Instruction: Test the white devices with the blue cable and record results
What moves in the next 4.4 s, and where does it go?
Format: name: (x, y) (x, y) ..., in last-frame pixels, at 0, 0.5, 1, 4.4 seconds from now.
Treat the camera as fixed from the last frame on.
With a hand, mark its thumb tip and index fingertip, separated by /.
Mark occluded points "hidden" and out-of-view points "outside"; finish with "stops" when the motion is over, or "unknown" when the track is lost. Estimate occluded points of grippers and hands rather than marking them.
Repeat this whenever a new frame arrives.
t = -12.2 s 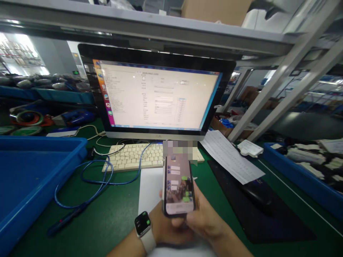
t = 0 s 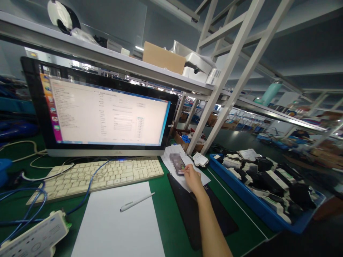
white plastic device: (36, 237) (36, 237) (36, 237) (26, 254)
right hand: (187, 173)/(184, 170) (189, 173)/(186, 169) (187, 171)/(188, 169) (183, 184)/(178, 182)

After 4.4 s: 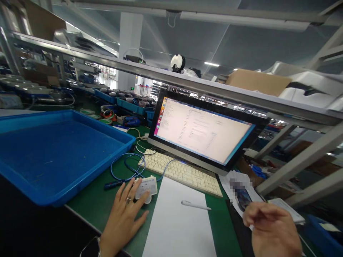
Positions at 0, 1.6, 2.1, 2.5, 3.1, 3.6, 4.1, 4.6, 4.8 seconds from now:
white plastic device: (146, 188) (152, 182) stops
left hand: (144, 207)/(150, 191) (152, 194)/(152, 184) (153, 194)/(152, 183) (151, 193)/(152, 184) (148, 194)/(152, 185) stops

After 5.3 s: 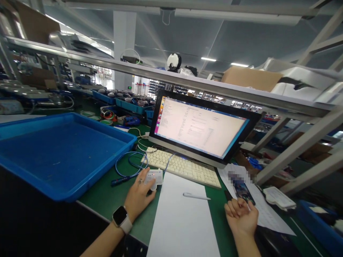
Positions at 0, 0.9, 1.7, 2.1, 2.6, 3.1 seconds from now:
blue cable with probe: (129, 167) (129, 167) (136, 158) (141, 151) stops
left hand: (151, 188)/(155, 181) (152, 186)/(148, 166) (139, 167)/(138, 155) (150, 168)/(148, 157) (151, 171)/(151, 160) (150, 170)/(151, 160)

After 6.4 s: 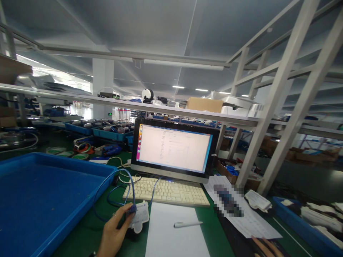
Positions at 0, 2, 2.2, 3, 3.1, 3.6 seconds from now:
blue cable with probe: (121, 191) (109, 213) stops
white pen: (188, 224) (185, 225) (196, 230) outside outside (183, 215)
blank white paper sheet: (176, 236) (176, 236) (176, 236) outside outside outside

